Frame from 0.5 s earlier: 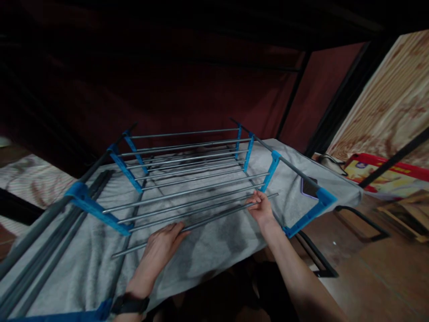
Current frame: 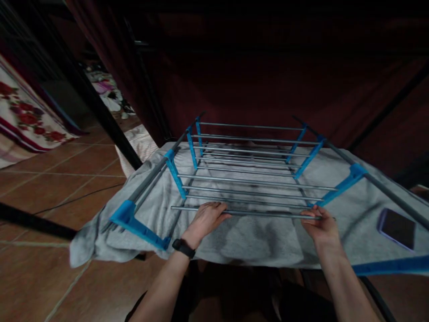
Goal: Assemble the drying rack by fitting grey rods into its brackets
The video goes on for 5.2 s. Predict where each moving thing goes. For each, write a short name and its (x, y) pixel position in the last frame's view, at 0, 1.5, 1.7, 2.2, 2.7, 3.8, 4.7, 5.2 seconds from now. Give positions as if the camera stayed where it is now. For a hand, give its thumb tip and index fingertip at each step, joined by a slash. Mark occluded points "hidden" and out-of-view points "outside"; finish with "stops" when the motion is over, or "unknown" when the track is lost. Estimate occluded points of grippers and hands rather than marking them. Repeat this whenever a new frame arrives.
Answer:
grey metal rod: (249, 213) (258, 212) (264, 208) (268, 198) (311, 188) (244, 213) (244, 219) (244, 219)
left hand: (230, 217)/(225, 214) (238, 218)/(246, 212) (237, 213)/(244, 209) (233, 208)/(238, 199) (235, 211)/(239, 200) (244, 221)/(249, 211) (240, 225)/(247, 222) (241, 224)/(248, 223)
right hand: (314, 210)/(319, 210) (258, 213)/(260, 210) (261, 210)/(262, 205) (261, 201)/(259, 196) (285, 198)/(286, 187) (253, 218)/(245, 214) (261, 223)/(252, 220) (260, 224)/(252, 220)

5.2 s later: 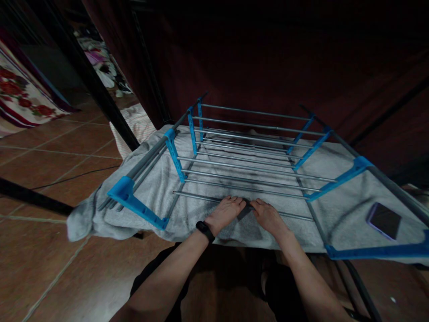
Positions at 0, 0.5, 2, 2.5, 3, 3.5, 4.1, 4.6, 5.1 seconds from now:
grey metal rod: (241, 205) (235, 203) (251, 198) stops
left hand: (238, 210)/(244, 208) (240, 207)/(244, 204) (234, 197)/(234, 195) (237, 200)/(237, 198) (236, 199)/(234, 198) (234, 198)/(231, 197) (235, 201)/(231, 199) (225, 197)/(225, 196) (213, 195)/(215, 195)
right hand: (256, 210)/(249, 206) (260, 208)/(254, 206) (304, 197)/(305, 199) (298, 197)/(299, 197) (302, 197)/(305, 198) (308, 196)/(309, 199) (300, 197)/(306, 198) stops

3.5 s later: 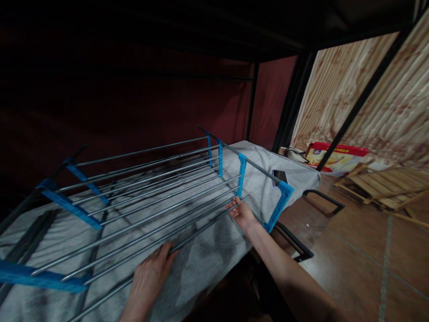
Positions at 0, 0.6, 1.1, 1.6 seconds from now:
left hand: (173, 253)/(172, 251) (175, 255)/(173, 254) (163, 259)/(164, 256) (144, 271)/(150, 265)

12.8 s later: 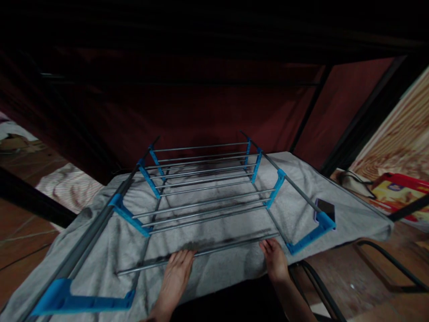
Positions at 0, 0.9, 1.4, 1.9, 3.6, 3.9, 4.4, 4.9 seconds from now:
grey metal rod: (206, 251) (211, 254) (216, 252) (220, 253) (227, 253) (231, 253) (221, 251) (222, 251)
left hand: (191, 261)/(197, 253) (166, 263)/(174, 256) (172, 270)/(177, 264) (184, 273)/(185, 267) (171, 292)/(173, 283) (184, 281)/(184, 273) (175, 269)/(178, 269) (180, 267)/(183, 267)
right hand: (271, 241)/(271, 239) (280, 238)/(282, 231) (280, 226)/(284, 226) (294, 221)/(291, 221) (293, 216)/(286, 222) (272, 226)/(274, 228) (251, 246)/(251, 240) (246, 247)/(246, 242)

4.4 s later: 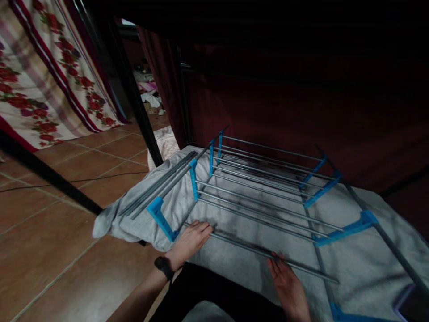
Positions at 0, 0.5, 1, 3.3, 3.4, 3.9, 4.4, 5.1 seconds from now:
grey metal rod: (249, 248) (251, 248) (251, 249) (253, 235) (252, 235) (244, 240) (247, 238) (243, 240)
right hand: (282, 265)/(282, 260) (276, 261)/(277, 258) (277, 260)/(277, 260) (248, 233)/(243, 229) (248, 235)/(243, 231) (256, 247)/(251, 245) (315, 268)/(330, 265) (314, 266)/(315, 264)

